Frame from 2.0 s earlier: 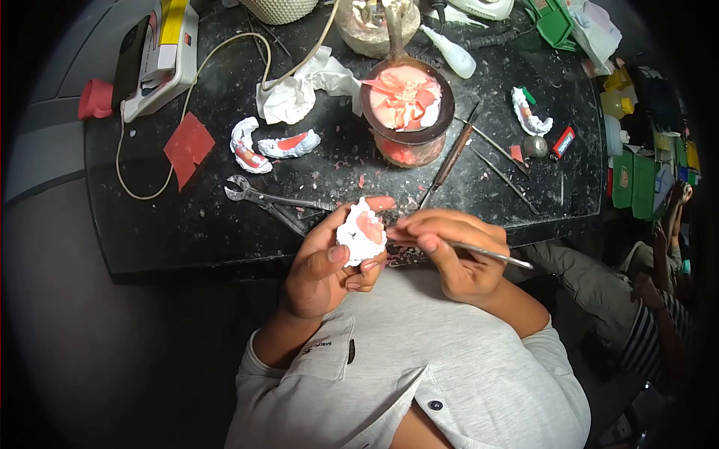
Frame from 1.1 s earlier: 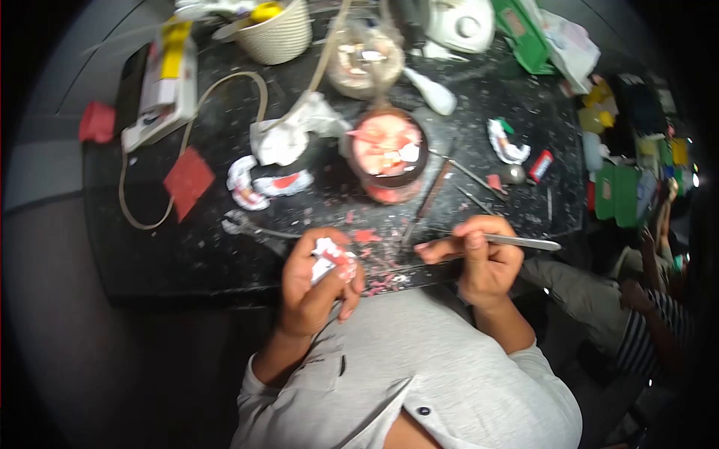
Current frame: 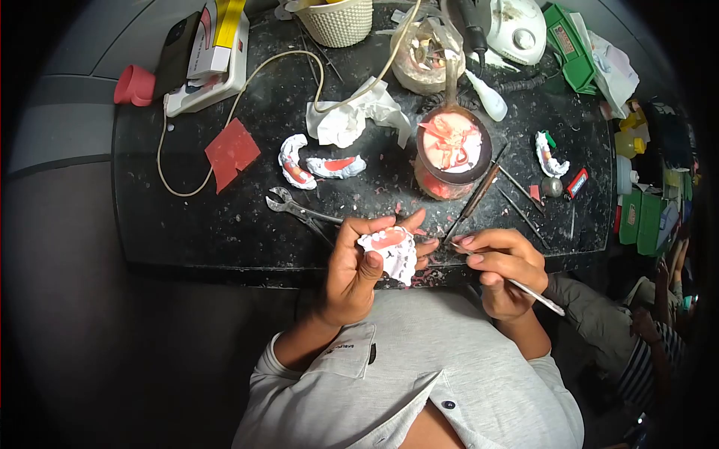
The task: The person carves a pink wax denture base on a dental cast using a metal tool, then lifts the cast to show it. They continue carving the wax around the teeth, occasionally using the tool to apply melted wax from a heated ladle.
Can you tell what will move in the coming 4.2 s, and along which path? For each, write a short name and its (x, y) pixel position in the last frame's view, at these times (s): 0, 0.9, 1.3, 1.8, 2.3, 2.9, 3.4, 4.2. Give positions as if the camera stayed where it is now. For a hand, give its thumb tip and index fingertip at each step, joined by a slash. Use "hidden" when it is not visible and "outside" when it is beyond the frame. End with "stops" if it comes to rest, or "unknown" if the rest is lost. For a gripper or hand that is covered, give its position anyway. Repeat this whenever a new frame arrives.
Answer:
white dental cast with pink wax base: (390, 251) (394, 260) (401, 266) (403, 268) (380, 277) (383, 274) (385, 274) (389, 277)
flat silver wax carving tool: (509, 280) (458, 320) (461, 310) (470, 311) (474, 293) (473, 294) (473, 296) (496, 276)
left hand: (373, 251)/(393, 217) (395, 286)/(393, 233) (394, 280)/(393, 237) (393, 279)/(398, 234) (327, 220)/(403, 253) (302, 224)/(411, 247) (307, 230)/(408, 257) (342, 248)/(405, 263)
right hand: (473, 273)/(470, 255) (408, 310)/(415, 268) (415, 299)/(422, 257) (419, 293)/(423, 264) (426, 290)/(428, 266) (421, 280)/(423, 268) (427, 278)/(426, 268) (455, 269)/(452, 260)

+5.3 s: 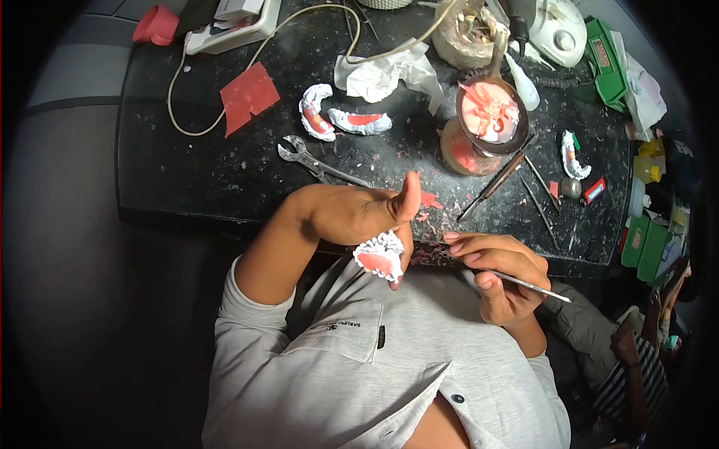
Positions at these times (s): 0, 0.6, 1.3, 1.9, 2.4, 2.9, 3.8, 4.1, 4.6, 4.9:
white dental cast with pink wax base: (380, 257) (310, 94) hidden hidden hidden hidden hidden hidden hidden hidden
flat silver wax carving tool: (508, 278) (502, 257) (470, 245) (470, 243) (476, 249) (482, 257) (467, 259) (429, 263) (434, 234) (432, 240)
left hand: (416, 178)/(391, 283) outside/(353, 96) unknown
right hand: (467, 277)/(466, 257) (461, 247)/(461, 235) (433, 239)/(427, 229) (434, 233)/(430, 225) unknown

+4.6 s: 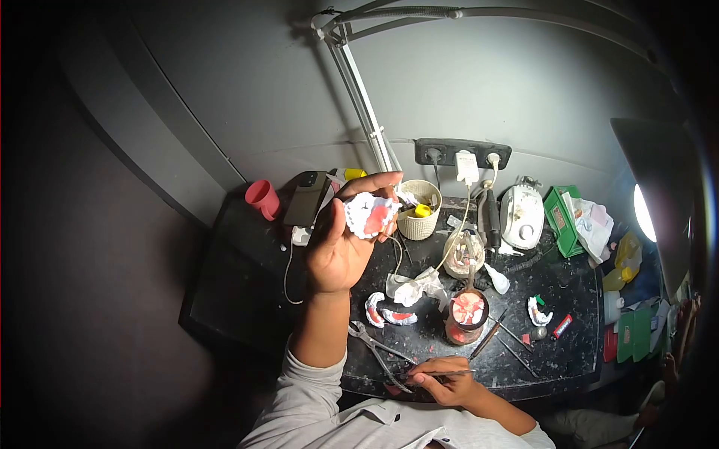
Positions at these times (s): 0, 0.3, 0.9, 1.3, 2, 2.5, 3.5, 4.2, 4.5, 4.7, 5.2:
white dental cast with pink wax base: (370, 216) (375, 222) (376, 230) (376, 231) (372, 234) (373, 237) (356, 182) (362, 186) (352, 186) (345, 189) (345, 201)
left hand: (324, 197)/(389, 170) (335, 195)/(396, 182) (351, 191)/(402, 197) (356, 189)/(405, 199) (352, 190)/(401, 201) (359, 194)/(403, 205) (368, 190)/(354, 155) (387, 195)/(346, 151) (394, 194)/(337, 157) (389, 193)/(330, 165) (393, 196)/(323, 182)

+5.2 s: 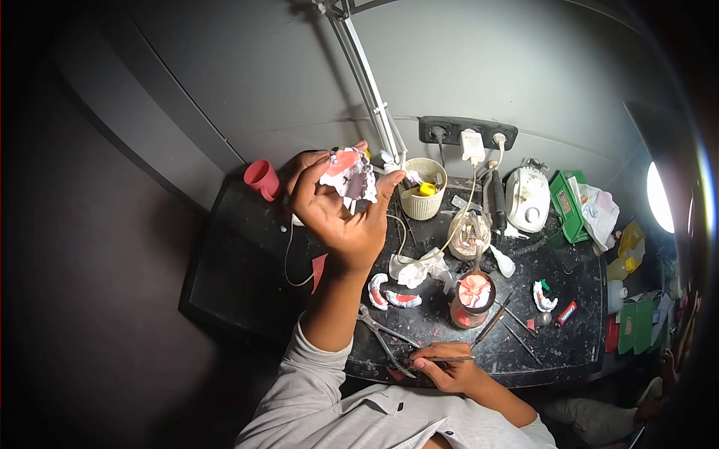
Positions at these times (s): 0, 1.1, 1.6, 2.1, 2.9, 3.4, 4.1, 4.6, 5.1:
white dental cast with pink wax base: (349, 175) (443, 227) (472, 259) (488, 281) (490, 283) (492, 287) (490, 284) (449, 307) (444, 315)
flat silver wax carving tool: hidden (538, 365) (573, 316) (547, 316) (545, 325) (547, 330) (562, 327) (530, 349) (508, 356)
left hand: (400, 170)/(326, 154) (468, 269)/(429, 171) (490, 319)/(467, 197) (494, 338)/(488, 227) (490, 339)/(487, 230) (486, 356)/(486, 234) (498, 333)/(502, 230) (452, 282)/(487, 253) (451, 287)/(497, 267)

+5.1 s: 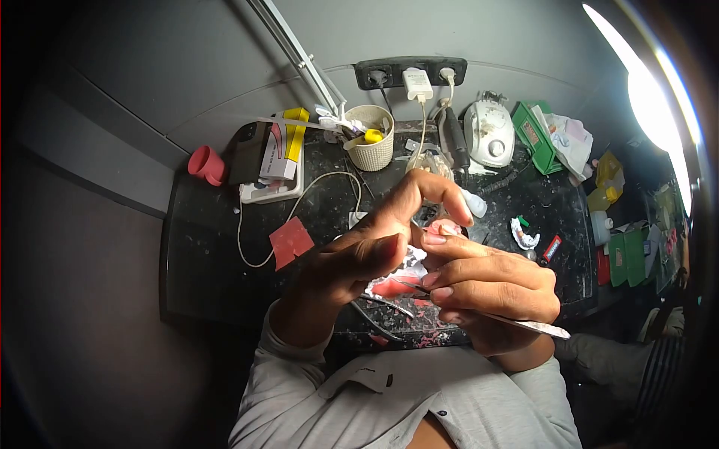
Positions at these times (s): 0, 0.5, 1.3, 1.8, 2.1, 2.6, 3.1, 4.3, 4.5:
white dental cast with pink wax base: (398, 276) (397, 277) (402, 269) (408, 245) (424, 243) (425, 245) (422, 243) (417, 231) (421, 231)
flat silver wax carving tool: (491, 315) (500, 313) (505, 307) (564, 290) (510, 308) (503, 318) (502, 321) (496, 328) (515, 318)
left hand: (387, 241)/(459, 206) (391, 237)/(460, 219) (402, 213)/(462, 219) (400, 216)/(449, 184) (420, 247)/(443, 187) (432, 260)/(437, 190) (422, 246)/(424, 190) (364, 185)/(418, 179) (375, 186)/(424, 179)
right hand: (429, 308)/(435, 286) (435, 300)/(441, 281) (448, 289)/(453, 275) (561, 301)/(544, 260) (459, 282)/(473, 263) (445, 284)/(455, 263) (452, 278)/(456, 264) (457, 259)/(459, 246) (471, 257)/(482, 244)

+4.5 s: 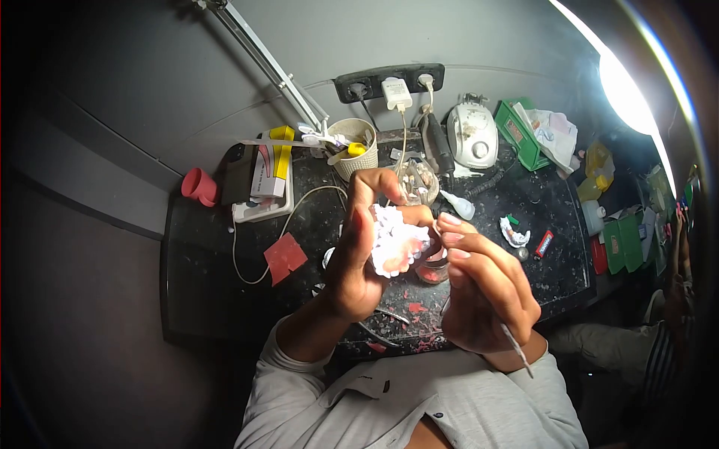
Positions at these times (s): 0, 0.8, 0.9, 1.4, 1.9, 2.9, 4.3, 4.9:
white dental cast with pink wax base: (397, 240) (355, 195) (348, 189) (322, 173) (327, 175) (335, 222) stops
flat silver wax carving tool: (497, 318) (517, 321) (493, 331) (396, 346) (406, 332) stops
left hand: (347, 202)/(398, 190) (284, 152)/(360, 157) (274, 151)/(349, 149) (269, 134)/(336, 147) (268, 128)/(327, 141) (274, 155)/(371, 206) stops
right hand: (450, 262)/(457, 248) (488, 314)/(487, 282) (447, 318)/(451, 298) (364, 339)/(366, 330) (371, 329)/(374, 322) stops

